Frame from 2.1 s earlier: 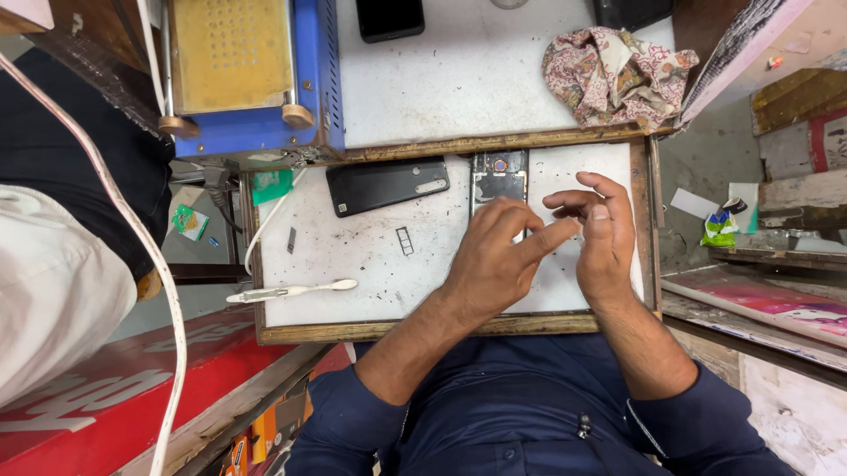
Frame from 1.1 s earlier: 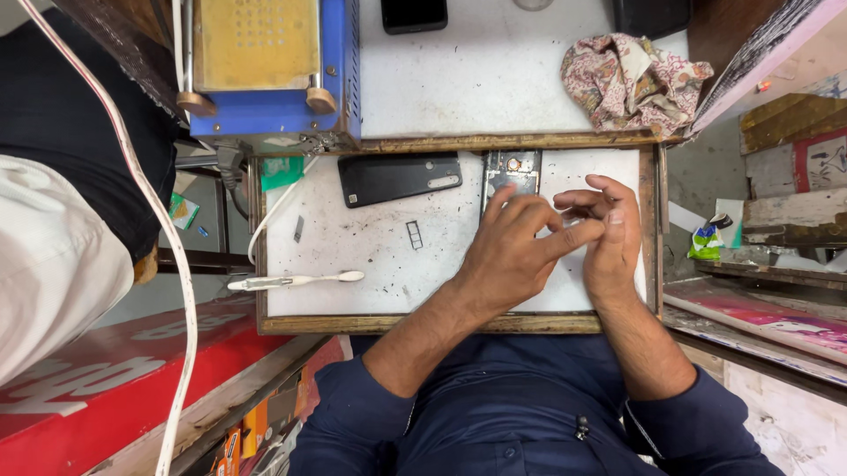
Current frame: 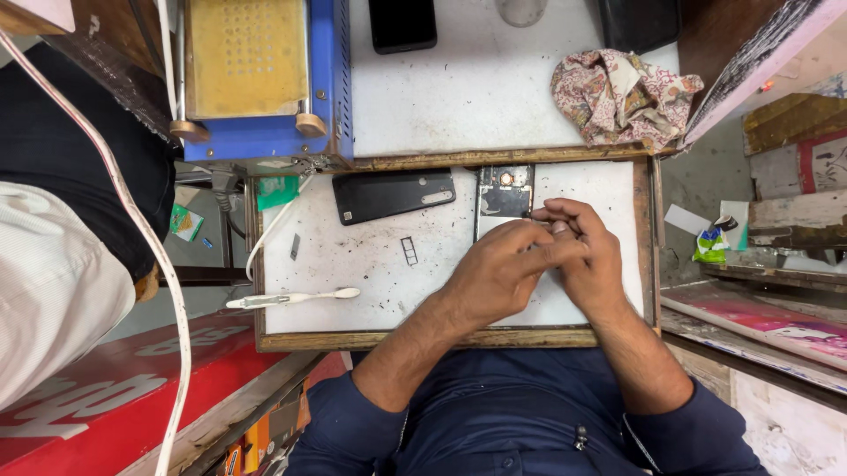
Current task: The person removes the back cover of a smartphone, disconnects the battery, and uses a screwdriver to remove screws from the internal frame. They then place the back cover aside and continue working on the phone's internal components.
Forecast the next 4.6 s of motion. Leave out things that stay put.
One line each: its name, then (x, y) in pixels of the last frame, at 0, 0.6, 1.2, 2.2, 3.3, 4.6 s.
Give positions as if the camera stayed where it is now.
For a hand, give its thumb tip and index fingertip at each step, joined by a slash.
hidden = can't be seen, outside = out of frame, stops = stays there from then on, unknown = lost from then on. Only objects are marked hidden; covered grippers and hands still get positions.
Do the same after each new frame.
smartphone with exposed internals: (504, 209) (506, 217) (506, 249) stops
black phone back cover: (393, 194) (393, 194) (393, 194) (369, 237) (297, 225) (316, 232)
red and white screwdriver: hidden (502, 254) (444, 258) (293, 272) (270, 283) (250, 269)
left hand: (549, 267)/(588, 246) (491, 274)/(488, 244) (441, 260)/(438, 234) (327, 264)/(310, 268) (273, 281)/(275, 259) (265, 269)/(247, 265)
right hand: (555, 226)/(552, 204) (533, 237)/(527, 223) (548, 250)/(544, 239) (554, 245)/(548, 235) (551, 244)/(546, 234) (620, 248)/(652, 205)

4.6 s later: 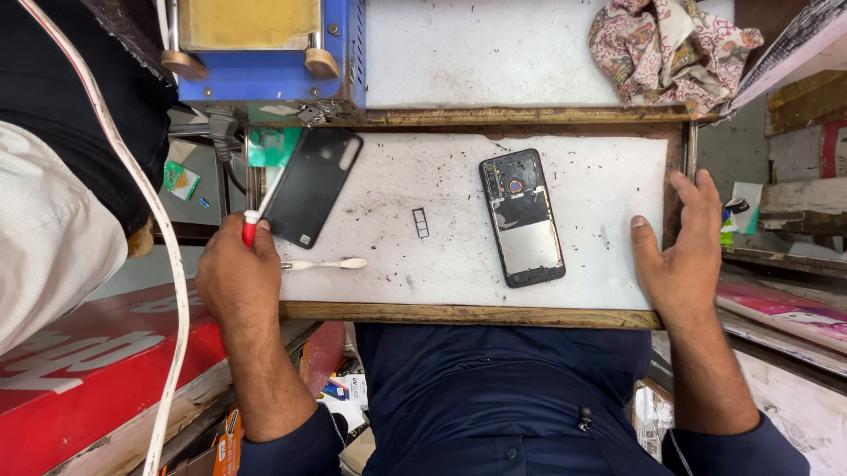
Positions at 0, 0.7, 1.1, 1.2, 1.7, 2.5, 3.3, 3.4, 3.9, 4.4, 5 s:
red and white screwdriver: (250, 229) (345, 204) (424, 198) (449, 183) (520, 145) (471, 209) (439, 201) (468, 203) (491, 207) (500, 206) (469, 187)
left hand: (265, 229)/(247, 224) (355, 213)/(358, 194) (447, 195)/(431, 185) (477, 184)/(460, 173) (522, 162)/(517, 150) (466, 218)/(466, 207) (463, 206)/(412, 164) (491, 209)/(447, 167) (512, 213)/(481, 181) (527, 215)/(498, 189) (498, 189)/(470, 162)
right hand: (639, 223)/(678, 178) (560, 194)/(558, 157) (546, 182)/(543, 153) (547, 188)/(542, 159) (546, 188)/(539, 162) (529, 203)/(527, 180) (523, 212)/(533, 201) (527, 209)/(534, 196) (522, 218)/(527, 206) (523, 214)/(530, 202) (566, 175)/(564, 156)

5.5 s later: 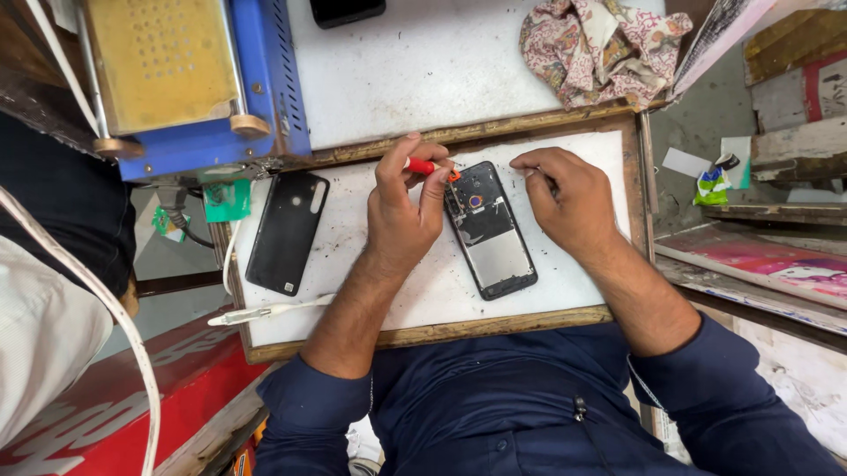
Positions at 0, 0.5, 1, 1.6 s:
red and white screwdriver: (427, 168) (434, 173) (450, 170) (457, 169)
left hand: (446, 166)/(419, 134) (449, 172)/(426, 143) (469, 174)/(446, 145) (476, 174)/(464, 143)
right hand: (533, 170)/(520, 160) (528, 176)/(516, 167) (519, 187)/(505, 178) (521, 185)/(507, 176)

